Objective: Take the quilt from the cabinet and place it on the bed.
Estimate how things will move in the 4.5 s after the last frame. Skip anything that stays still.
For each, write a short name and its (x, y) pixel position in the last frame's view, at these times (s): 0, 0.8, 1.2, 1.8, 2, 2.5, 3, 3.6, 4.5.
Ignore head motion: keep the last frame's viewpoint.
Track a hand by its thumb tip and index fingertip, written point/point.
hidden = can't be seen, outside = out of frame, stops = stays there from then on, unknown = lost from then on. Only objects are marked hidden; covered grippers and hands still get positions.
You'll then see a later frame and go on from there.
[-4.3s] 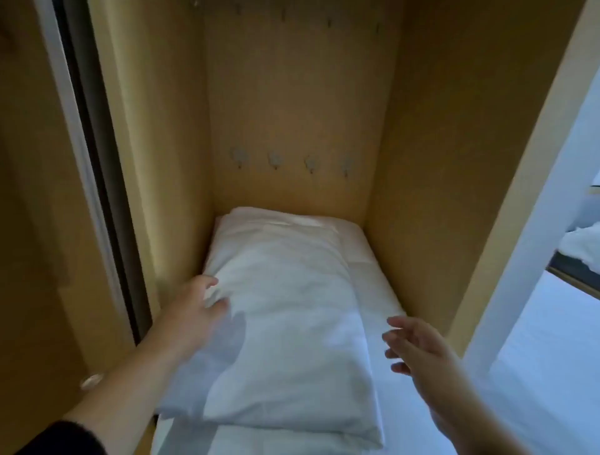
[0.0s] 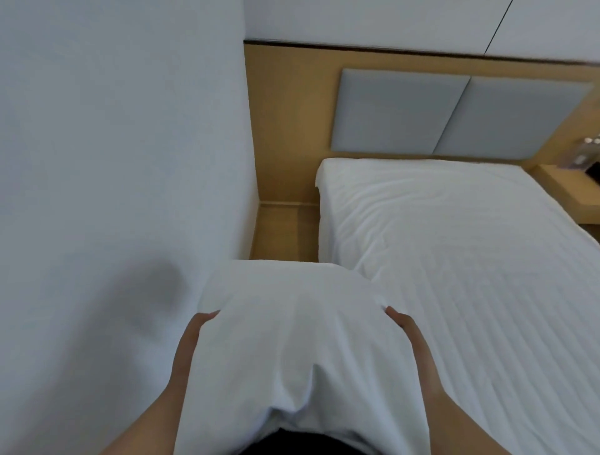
folded white duvet cover: hidden hidden (342, 136) (363, 158) (369, 159) (383, 159) (383, 159) hidden hidden

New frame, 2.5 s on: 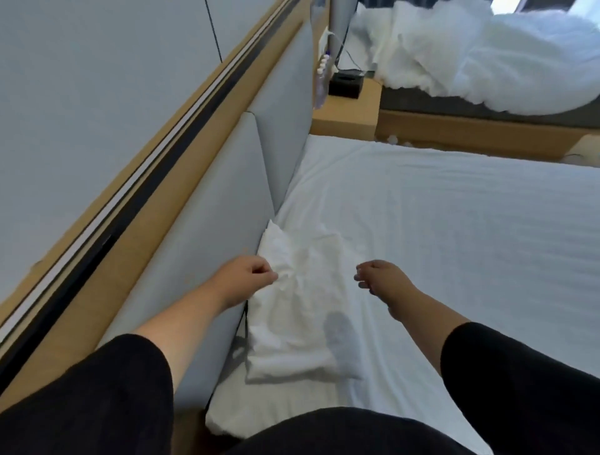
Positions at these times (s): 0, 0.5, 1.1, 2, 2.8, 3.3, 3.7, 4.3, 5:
left hand: (276, 276)/(267, 284) (374, 353)/(367, 355) outside unknown
right hand: (360, 273)/(355, 272) (461, 420)/(452, 417) outside unknown

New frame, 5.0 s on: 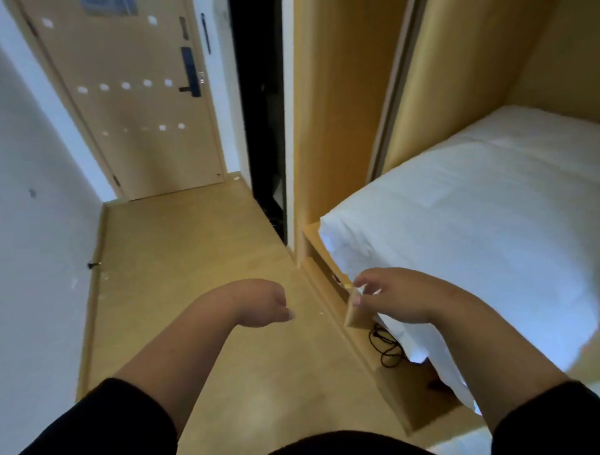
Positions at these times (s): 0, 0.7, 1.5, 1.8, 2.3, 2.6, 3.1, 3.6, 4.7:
white padded quilt: (487, 235) (487, 235) (476, 226) (472, 230) (481, 228) (481, 230) (478, 232) (473, 229) (463, 228)
left hand: (296, 310)/(279, 311) (418, 188)/(406, 194) (448, 191)/(421, 192) (449, 195)/(428, 192) (436, 196)/(426, 194) (434, 194)/(413, 199) (439, 198)/(422, 205) (440, 188)/(427, 202) (425, 181)/(416, 197)
right hand: (351, 295)/(351, 280) (524, 207)/(561, 203) (528, 247)/outside (523, 247)/outside (534, 260)/outside (535, 260)/(595, 288) (533, 265)/outside (529, 255)/(596, 298) (536, 270)/(572, 298)

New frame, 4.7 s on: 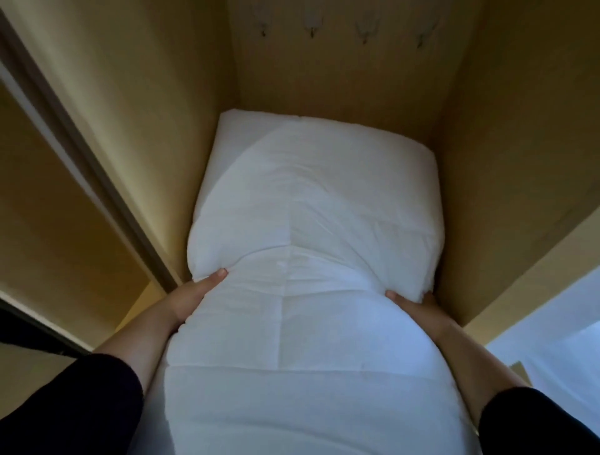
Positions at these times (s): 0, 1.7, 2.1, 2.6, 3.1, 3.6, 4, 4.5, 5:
white padded quilt: (309, 286) outside hidden hidden hidden outside outside outside outside
left hand: (233, 263)/(234, 277) outside unknown

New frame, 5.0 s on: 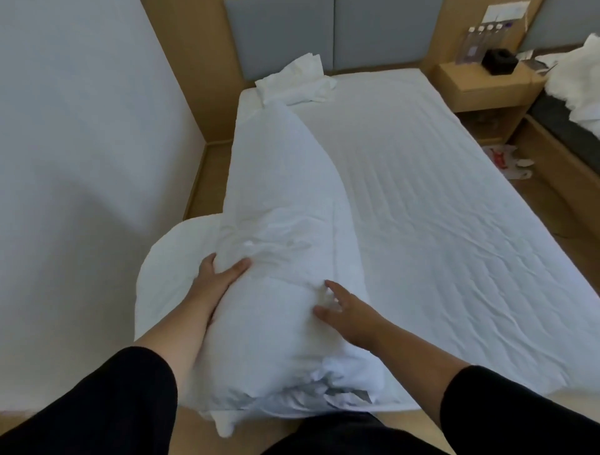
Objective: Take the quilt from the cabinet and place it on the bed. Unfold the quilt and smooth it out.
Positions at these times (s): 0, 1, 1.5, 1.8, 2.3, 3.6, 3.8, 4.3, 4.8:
white padded quilt: (277, 277) (464, 280) (452, 273) (453, 265) (592, 244) (307, 236) (307, 236) (307, 236) (201, 318)
left hand: (250, 256)/(220, 250) (501, 321)/(490, 308) (463, 313)/(408, 310) (468, 312)/(454, 318) outside outside outside outside (229, 388)/(221, 411)
right hand: (314, 304)/(326, 279) (574, 327)/(565, 315) (578, 337)/(574, 323) (564, 329)/(558, 320) outside (472, 411)/(461, 405) outside (276, 396)/(268, 380) (267, 378)/(255, 342)

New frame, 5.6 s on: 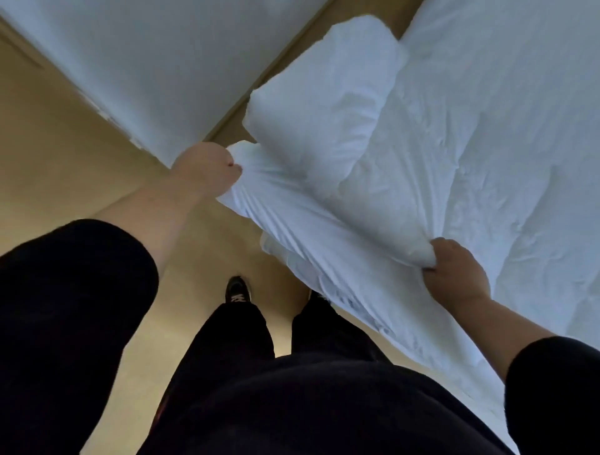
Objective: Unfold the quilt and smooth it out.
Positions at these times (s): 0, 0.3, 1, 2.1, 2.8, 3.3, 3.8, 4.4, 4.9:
white padded quilt: (459, 216) (539, 281) (539, 281) (464, 135) (565, 10) outside outside outside outside
left hand: (233, 162)/(220, 183) (191, 206)/(180, 209) (212, 320)/(195, 338) (274, 157)/(277, 149) (367, 12)/outside outside outside outside outside
right hand: (433, 266)/(431, 254) (397, 303)/(394, 288) (348, 279)/(338, 243) (379, 249)/(403, 243) (426, 126)/(436, 155) (537, 69)/(545, 96) outside outside outside

